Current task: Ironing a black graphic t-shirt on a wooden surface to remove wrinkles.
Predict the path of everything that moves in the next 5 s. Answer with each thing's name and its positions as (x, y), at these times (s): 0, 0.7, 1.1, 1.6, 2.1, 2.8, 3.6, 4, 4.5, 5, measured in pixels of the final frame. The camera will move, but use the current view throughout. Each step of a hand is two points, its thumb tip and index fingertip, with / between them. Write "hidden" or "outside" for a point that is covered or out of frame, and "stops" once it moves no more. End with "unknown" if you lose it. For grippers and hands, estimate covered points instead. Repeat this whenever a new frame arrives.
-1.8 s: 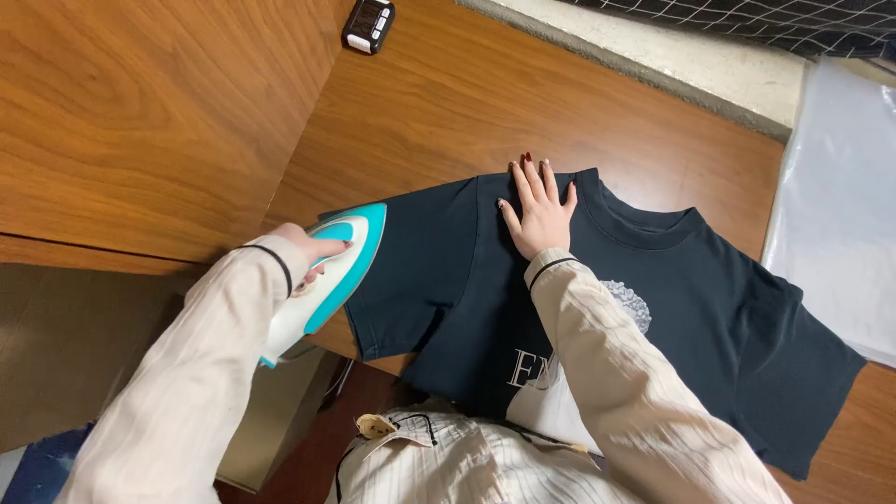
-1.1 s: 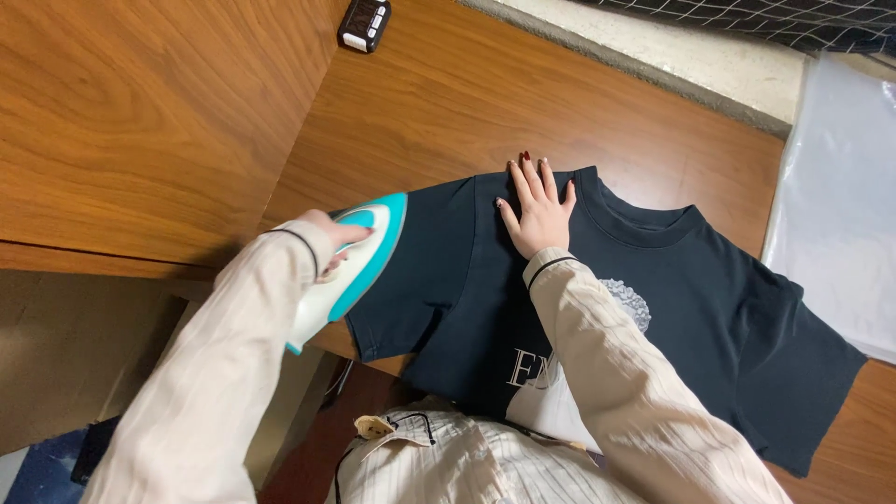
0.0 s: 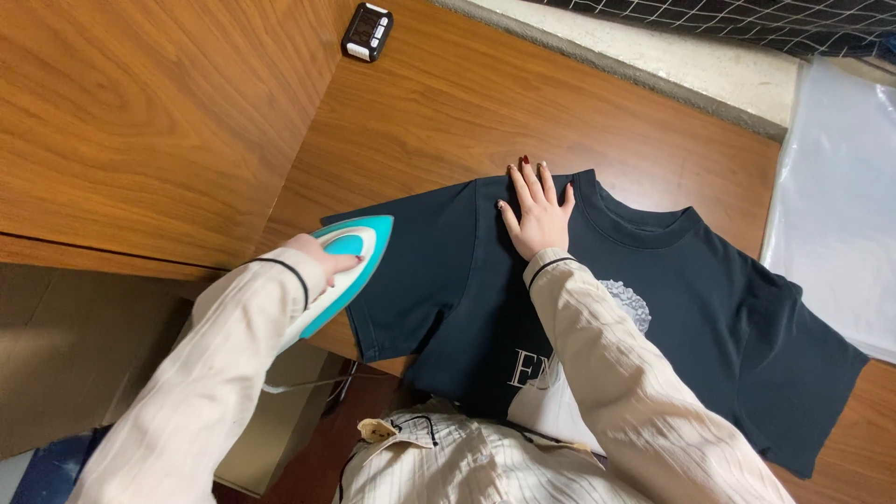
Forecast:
teal and white iron: (333, 274) (329, 278) (439, 279) (336, 273) (395, 291) (337, 290) (341, 244) (356, 240) (414, 233) (392, 240)
black graphic t-shirt: (602, 323) (602, 323) (602, 323) (602, 323) (602, 323) (595, 326) (583, 305) stops
left hand: (362, 267)/(333, 285) (353, 256)/(324, 279) (465, 274)/(428, 252) (363, 272)/(334, 291) (420, 286)/(377, 269) (362, 272)/(337, 295) (363, 239)/(335, 261) (375, 221)/(353, 247) (441, 201)/(424, 228) (415, 205)/(396, 228)
right hand: (501, 202)/(511, 166) (501, 202)/(511, 166) (502, 203)/(512, 166) (501, 203)/(511, 167) (501, 203)/(511, 166) (425, 210)/(430, 193) (424, 158)/(427, 151) (430, 155)/(433, 144) (476, 185)/(493, 151) (473, 185)/(491, 150)

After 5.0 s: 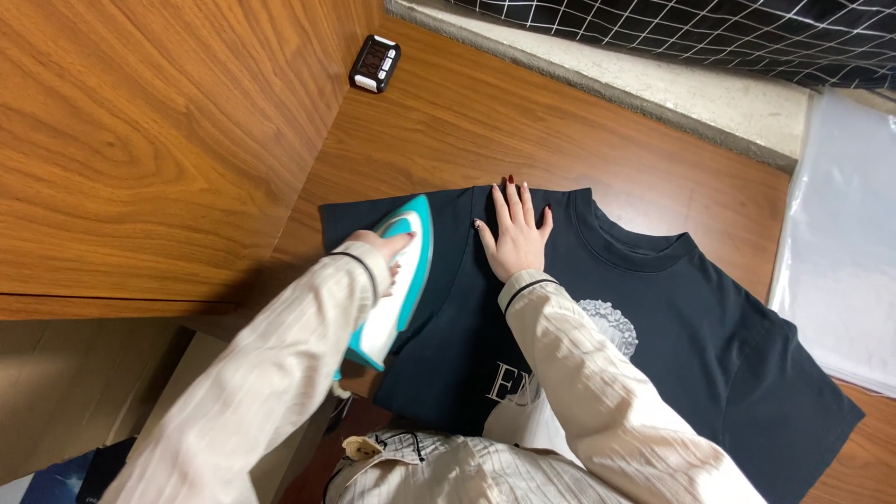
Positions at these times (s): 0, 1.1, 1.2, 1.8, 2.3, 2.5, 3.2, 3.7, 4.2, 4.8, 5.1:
teal and white iron: (393, 276) (333, 288) (324, 289) (390, 278) (345, 296) (404, 293) (342, 279) (424, 264) (381, 269) (388, 261) (315, 289)
left hand: (417, 242)/(399, 263) (349, 248)/(332, 269) (343, 245)/(330, 268) (410, 241)/(393, 263) (366, 260)/(352, 289) (430, 265)/(410, 286) (364, 244)/(346, 267) (452, 228)/(428, 249) (412, 244)/(390, 270) (413, 220)/(394, 243) (337, 251)/(322, 278)

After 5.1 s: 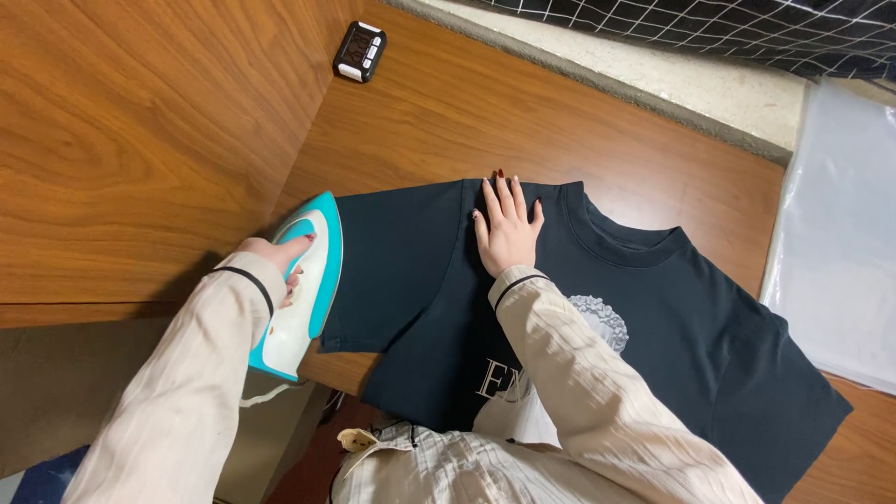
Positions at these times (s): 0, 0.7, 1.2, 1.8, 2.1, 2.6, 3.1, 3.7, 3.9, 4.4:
teal and white iron: (298, 284) (322, 288) (365, 306) (313, 305) (366, 307) (306, 287) (361, 285) (376, 289) (369, 276) (358, 273)
left hand: (321, 245)/(306, 273) (341, 245)/(321, 269) (390, 282)/(374, 302) (339, 271)/(322, 304) (389, 273)/(354, 294) (327, 251)/(313, 280) (382, 251)/(352, 268) (405, 260)/(379, 278) (391, 239)/(370, 260) (383, 241)/(358, 257)

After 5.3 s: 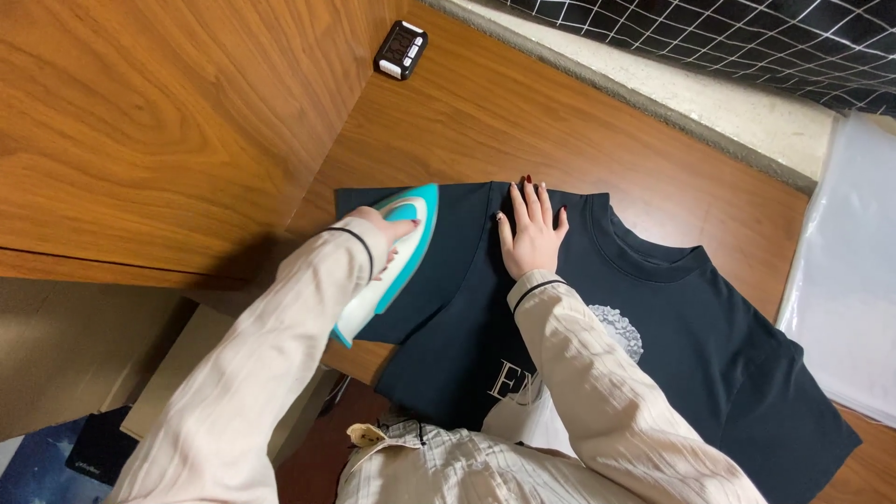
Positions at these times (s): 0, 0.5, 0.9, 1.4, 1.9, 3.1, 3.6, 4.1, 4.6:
teal and white iron: (389, 259) (377, 248) (353, 261) (420, 289) (499, 329) (556, 343) (625, 364) (551, 317) (686, 398)
left hand: (422, 231)/(394, 243) (407, 209)/(382, 225) (375, 224)/(360, 255) (445, 275)/(433, 296) (548, 371)/(535, 351) (494, 244)/(510, 218) stops
right hand: (500, 214)/(512, 185) (501, 213)/(512, 184) (500, 214)/(513, 185) (519, 214)/(516, 227) (515, 325)/(517, 353) (535, 326)/(565, 365) (618, 347)/(648, 383) (523, 306)/(561, 336) (688, 378)/(720, 419)

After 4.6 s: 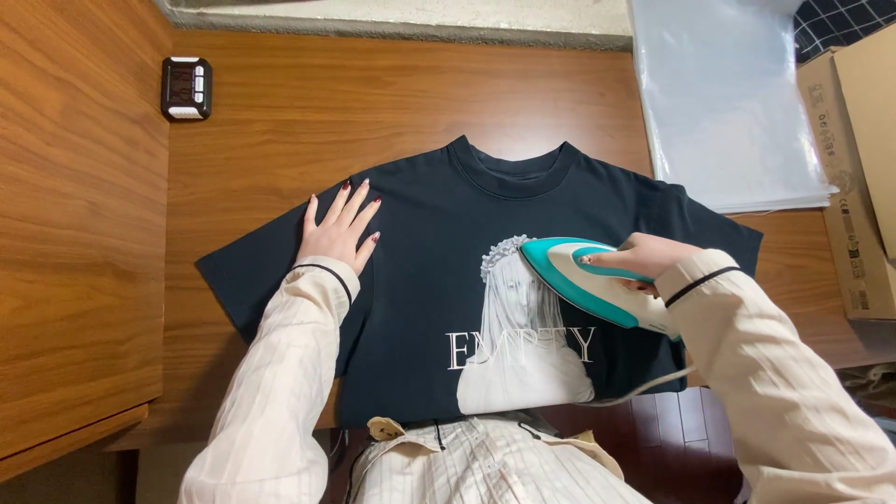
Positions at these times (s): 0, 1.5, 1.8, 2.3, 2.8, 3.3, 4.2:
teal and white iron: (596, 283) (458, 275) (615, 275) (478, 270) (618, 289) (454, 280) (480, 268)
right hand: (590, 265)/(629, 286) (421, 282)/(464, 283) (601, 257)/(650, 278) (449, 278)/(497, 284) (604, 276)/(651, 293) (415, 289)/(465, 292) (449, 277)/(496, 286)

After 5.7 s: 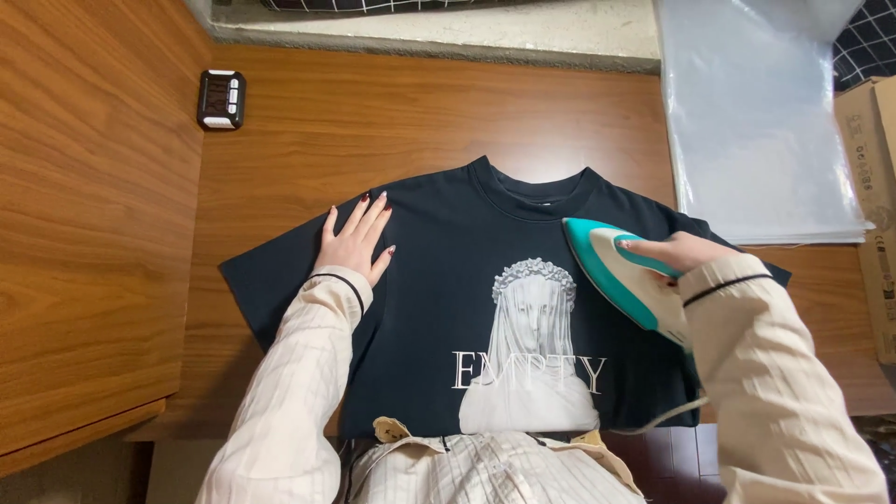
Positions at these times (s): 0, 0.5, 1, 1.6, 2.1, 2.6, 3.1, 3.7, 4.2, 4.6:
teal and white iron: (633, 277) (466, 231) (571, 248) (503, 229) (525, 232) (577, 260) (532, 242) (645, 266) (468, 302) (583, 308)
right hand: (621, 250)/(664, 285) (436, 212)/(477, 233) (557, 226)/(596, 257) (483, 208)/(529, 235) (506, 213)/(546, 243) (568, 229)/(609, 261) (520, 224)/(560, 250) (634, 239)/(675, 274) (439, 306)/(487, 316) (571, 293)/(613, 316)

